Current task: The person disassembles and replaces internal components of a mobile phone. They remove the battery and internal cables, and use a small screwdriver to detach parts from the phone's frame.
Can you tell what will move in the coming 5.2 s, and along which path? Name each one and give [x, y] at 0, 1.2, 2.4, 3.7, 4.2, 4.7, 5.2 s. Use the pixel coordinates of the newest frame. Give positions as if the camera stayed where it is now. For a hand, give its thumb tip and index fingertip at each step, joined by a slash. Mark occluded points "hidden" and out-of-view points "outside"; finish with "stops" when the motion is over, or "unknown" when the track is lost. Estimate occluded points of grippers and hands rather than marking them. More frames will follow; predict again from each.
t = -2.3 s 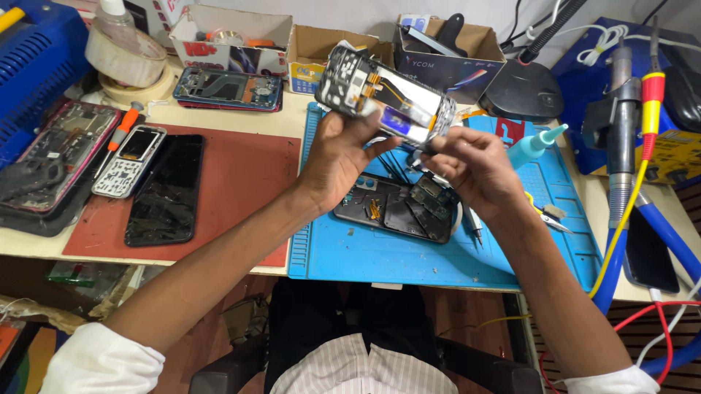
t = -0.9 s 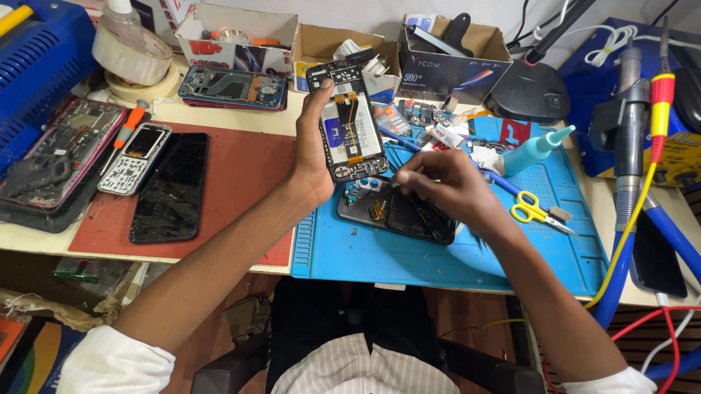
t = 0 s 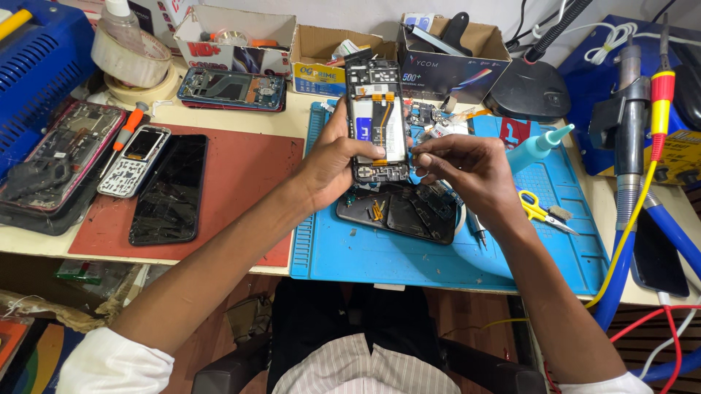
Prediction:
opened phone frame with flex cables: [377, 120] [387, 129] [387, 129] [386, 124] [387, 124] [387, 121] [395, 118]
left hand: [378, 155]/[376, 96] [393, 182]/[387, 111] [397, 182]/[385, 112] [388, 154]/[382, 109] [398, 175]/[385, 110] [400, 175]/[384, 105] [397, 157]/[384, 97]
right hand: [422, 158]/[417, 148] [416, 179]/[406, 166] [410, 182]/[402, 168] [415, 173]/[408, 162] [417, 178]/[408, 162] [418, 163]/[415, 148] [423, 169]/[415, 174]

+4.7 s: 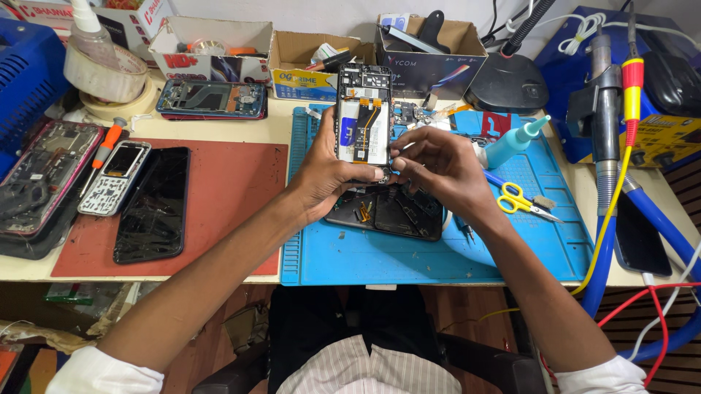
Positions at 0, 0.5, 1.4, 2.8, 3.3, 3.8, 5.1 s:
opened phone frame with flex cables: [364, 124] [371, 120] [366, 115] [366, 102] [350, 206] [307, 139] [320, 139]
small blue circuit board: hidden hidden hidden [346, 184] [346, 184] [346, 184] [367, 168]
left hand: [380, 177]/[360, 108] [374, 160]/[359, 100] [375, 152]/[357, 96] [279, 80]/[345, 90] [380, 155]/[397, 196] [310, 99]/[357, 79] [314, 103]/[337, 68]
right hand: [396, 164]/[393, 149] [402, 169]/[395, 174] [411, 161]/[397, 163] [436, 122]/[414, 119] [407, 155]/[393, 161] [394, 165]/[387, 155] [382, 158]/[374, 159]

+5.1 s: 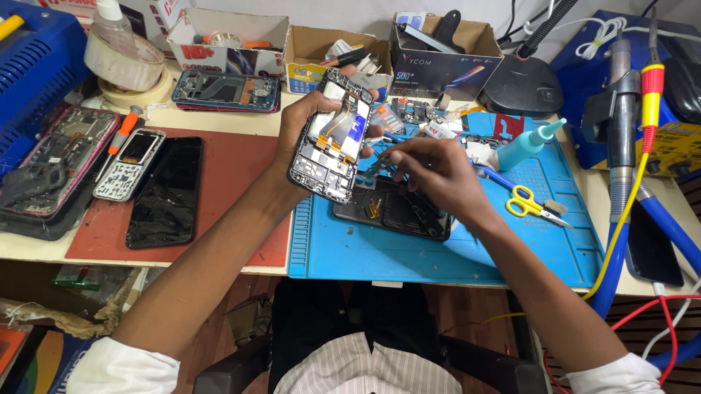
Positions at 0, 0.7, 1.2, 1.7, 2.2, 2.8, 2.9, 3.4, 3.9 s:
opened phone frame with flex cables: [334, 136] [364, 182] [369, 196] stops
small blue circuit board: [379, 166] [421, 129] [406, 131] [397, 138] [393, 139] [393, 137] [394, 138] [394, 138] [398, 142]
left hand: [330, 100]/[354, 66] [382, 134]/[394, 120] [390, 143]/[405, 130] [392, 143]/[411, 133] [393, 149]/[413, 134] [392, 145]/[410, 135] [395, 143]/[410, 135] [392, 144]/[407, 138] [391, 142]/[410, 133]
right hand: [395, 157]/[386, 158] [444, 130]/[429, 124] [423, 144]/[423, 128] [417, 155]/[416, 137] [415, 157]/[413, 144] [413, 155]/[415, 143] [412, 156]/[414, 144] [415, 156]/[415, 145] [424, 145]/[421, 120]

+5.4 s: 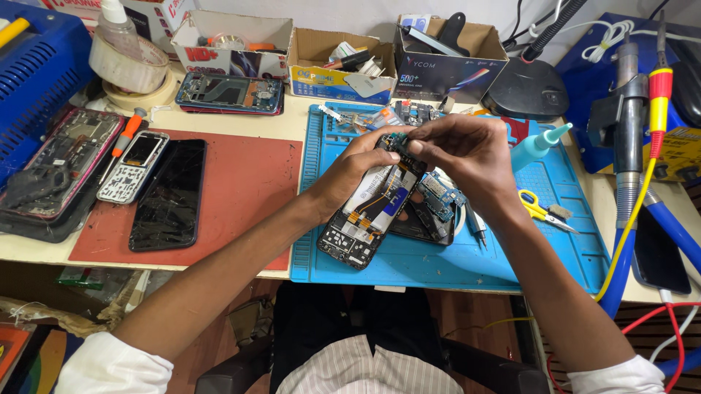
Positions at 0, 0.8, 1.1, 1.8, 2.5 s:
right hand: [414, 146]/[415, 136] [405, 148]/[407, 138] [407, 151]/[408, 139] [397, 159]/[397, 138] [400, 157]/[400, 139]

